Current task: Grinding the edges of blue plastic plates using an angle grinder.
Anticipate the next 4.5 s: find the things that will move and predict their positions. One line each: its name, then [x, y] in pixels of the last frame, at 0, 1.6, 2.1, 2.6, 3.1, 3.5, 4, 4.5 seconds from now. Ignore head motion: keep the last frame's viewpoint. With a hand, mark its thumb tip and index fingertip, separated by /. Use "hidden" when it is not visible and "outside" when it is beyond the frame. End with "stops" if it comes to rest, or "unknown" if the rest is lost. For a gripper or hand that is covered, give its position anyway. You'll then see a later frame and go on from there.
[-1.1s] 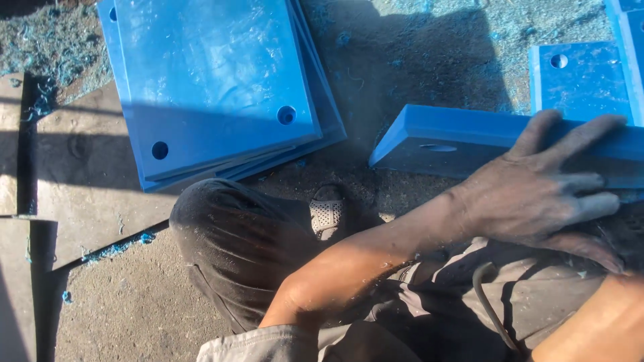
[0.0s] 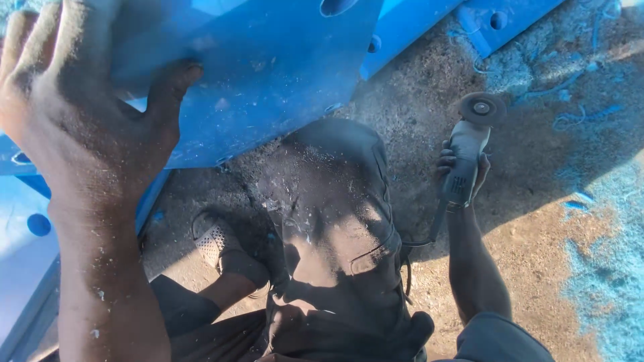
blue plastic plate with corner holes: [226, 80] outside outside outside outside stops
corded angle grinder: [468, 151] hidden hidden hidden hidden hidden hidden [488, 178]
left hand: [176, 110]/[122, 55] [60, 179]/[4, 151] [90, 167]/[86, 153] outside [31, 178]/[67, 163] [108, 133]/[169, 119] unknown

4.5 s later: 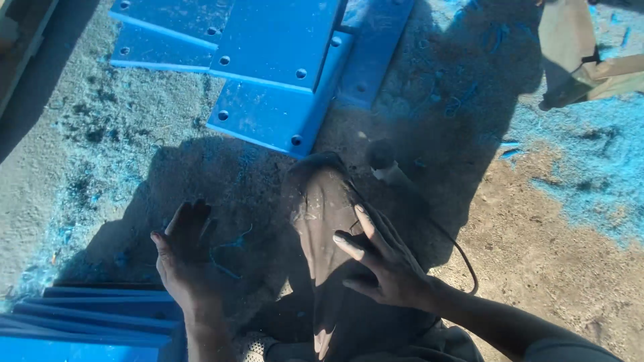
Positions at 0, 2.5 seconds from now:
left hand: [157, 235]/[182, 203] outside
right hand: [346, 279]/[344, 232] [109, 297]/[93, 273]

